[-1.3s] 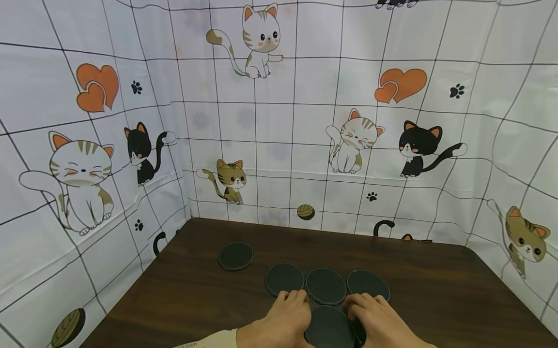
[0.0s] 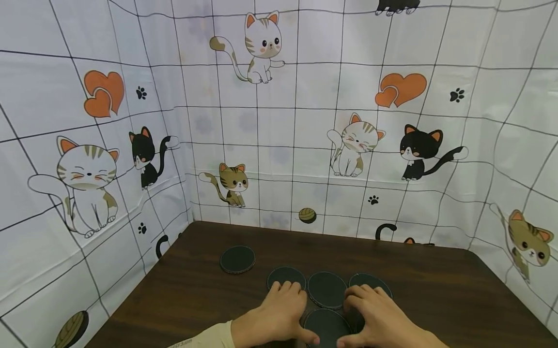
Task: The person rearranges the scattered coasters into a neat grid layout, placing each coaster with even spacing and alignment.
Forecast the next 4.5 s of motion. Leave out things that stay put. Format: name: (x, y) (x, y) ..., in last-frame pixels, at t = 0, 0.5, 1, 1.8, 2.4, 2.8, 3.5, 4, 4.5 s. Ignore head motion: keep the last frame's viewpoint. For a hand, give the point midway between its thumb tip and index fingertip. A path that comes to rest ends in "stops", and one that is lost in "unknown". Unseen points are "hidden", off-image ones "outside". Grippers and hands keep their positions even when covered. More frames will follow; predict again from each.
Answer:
dark round coaster: (237, 259) (237, 259) (237, 259) (237, 259) (241, 258) (242, 259) (261, 260) (276, 276) (280, 304)
left hand: (312, 325) (294, 279) (252, 251) (236, 258) (237, 261) (239, 262) (258, 261) (273, 275) (276, 304)
right hand: (343, 321) (317, 282) (282, 257) (259, 259) (255, 262) (255, 261) (277, 261) (292, 277) (297, 309)

